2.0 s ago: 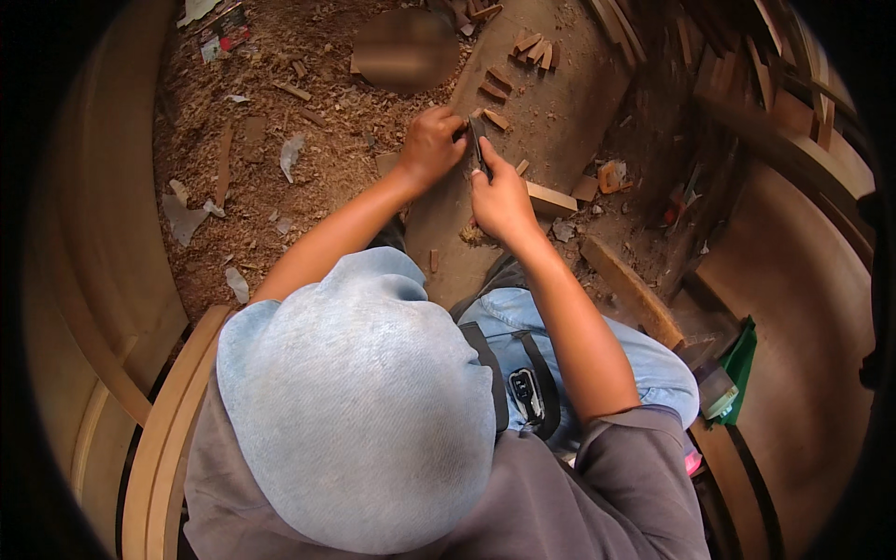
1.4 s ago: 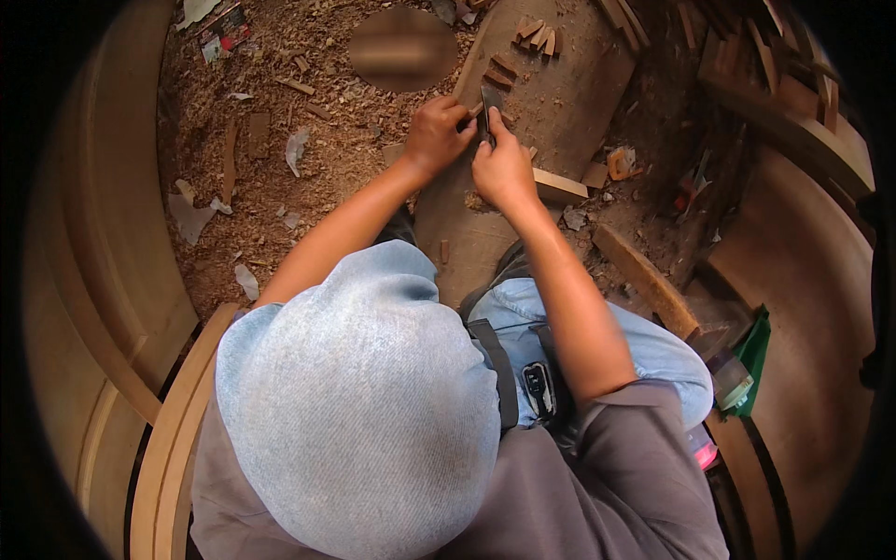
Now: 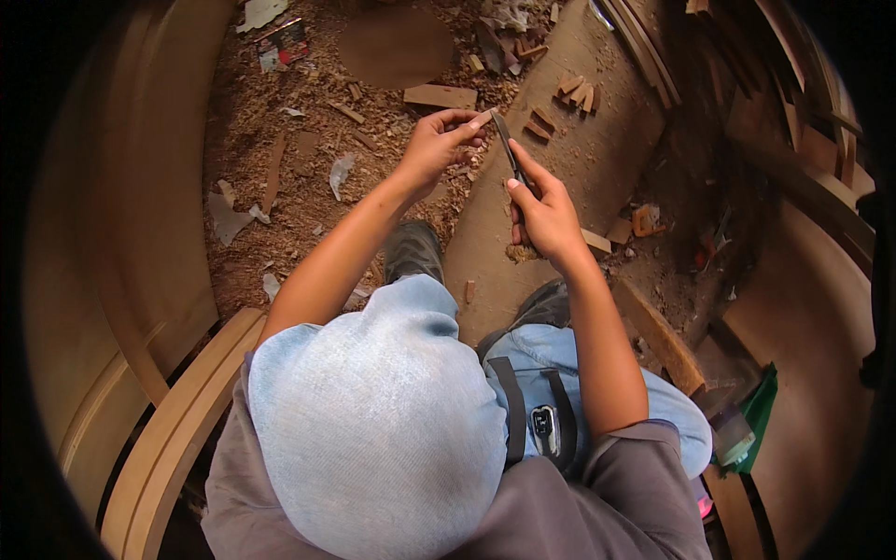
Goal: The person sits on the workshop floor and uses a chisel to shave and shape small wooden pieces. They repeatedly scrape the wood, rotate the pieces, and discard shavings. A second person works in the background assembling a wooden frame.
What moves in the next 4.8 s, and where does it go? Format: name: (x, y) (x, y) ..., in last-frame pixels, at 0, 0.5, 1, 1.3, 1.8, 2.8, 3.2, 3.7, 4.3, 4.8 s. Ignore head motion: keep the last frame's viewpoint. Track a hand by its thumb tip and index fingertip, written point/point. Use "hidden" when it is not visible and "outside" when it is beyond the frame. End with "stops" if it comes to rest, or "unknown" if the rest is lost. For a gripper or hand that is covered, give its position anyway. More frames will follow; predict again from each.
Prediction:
steel chisel with worn wooden handle: (518, 176) (492, 156) (499, 169) (468, 158) (589, 99) (559, 100) (454, 162) (539, 113) (439, 169) (533, 133)
small wooden peg: (482, 119) (457, 92) (410, 94) (419, 93) (411, 119) (407, 135) (407, 100) (413, 145) (402, 107) (373, 100)
left hand: (478, 122)/(481, 119) (463, 110)/(472, 99) (400, 94)/(411, 99) (410, 93)/(418, 98) (414, 121)/(417, 125) (409, 138)/(411, 136) (405, 106)/(407, 104) (414, 138)/(409, 134) (401, 112)/(397, 110) (374, 114)/(375, 108)
right hand: (510, 183)/(510, 148) (494, 151)/(491, 124) (494, 171)/(486, 131) (469, 170)/(459, 130) (586, 85)/(594, 63) (550, 87)/(559, 59) (449, 171)/(440, 134) (539, 99)/(553, 80) (433, 169)/(428, 141) (531, 129)/(531, 96)

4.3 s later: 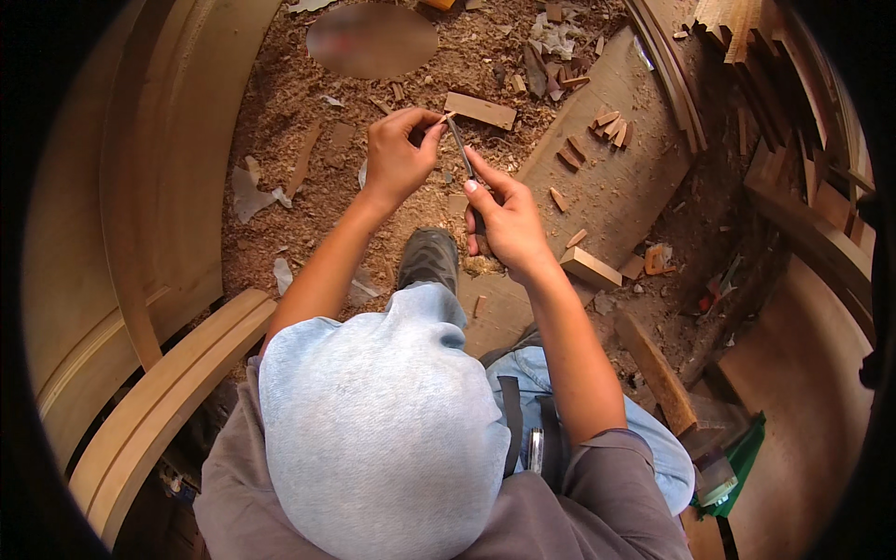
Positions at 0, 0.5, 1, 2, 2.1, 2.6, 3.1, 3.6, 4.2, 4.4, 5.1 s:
steel chisel with worn wooden handle: (472, 185) (566, 164) (472, 182) (490, 173) (488, 172) (484, 174) (561, 115) (708, 124) (742, 163) (746, 169) (815, 206)
small wooden peg: (444, 119) (418, 107) (437, 112) (449, 100) (446, 100) (439, 106) (407, 124) outside (721, 44) (721, 52) (720, 111)
left hand: (443, 124)/(439, 121) (417, 121)/(418, 115) (436, 118)/(436, 113) (432, 102)/(456, 110) (432, 104)/(454, 114) (440, 117)/(443, 121) (415, 120)/(417, 144) outside/(602, 19) (732, 46)/(706, 72) (723, 54)/(705, 79) (721, 104)/(698, 114)
right hand: (466, 185)/(464, 156) (565, 161)/(569, 128) (466, 189)/(462, 154) (485, 185)/(481, 144) (482, 186)/(478, 144) (477, 192)/(472, 150) (559, 126)/(564, 88) (699, 138)/(695, 80) (743, 180)/(737, 133) (749, 188)/(742, 136) (826, 201)/(829, 184)

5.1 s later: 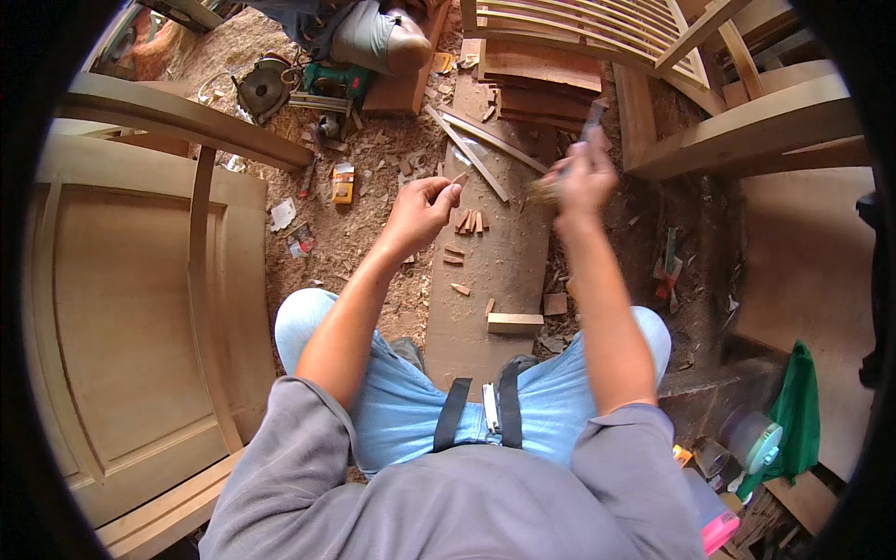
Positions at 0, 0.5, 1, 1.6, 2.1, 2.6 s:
steel chisel with worn wooden handle: (570, 157) (492, 198) (589, 167) (502, 193) (564, 163) (498, 188)
small wooden peg: (458, 181) (443, 143) (446, 139) (456, 141) (491, 193) (453, 136)
left hand: (450, 179)/(448, 195) (441, 147)/(447, 169) (455, 154)/(458, 173) (456, 151)/(448, 159) (484, 188)/(478, 191) (457, 147)/(450, 154)
right hand: (567, 145)/(578, 125) (489, 206)/(480, 176) (586, 143)/(590, 118) (494, 202)/(486, 172) (571, 151)/(577, 137) (492, 196)/(486, 168)

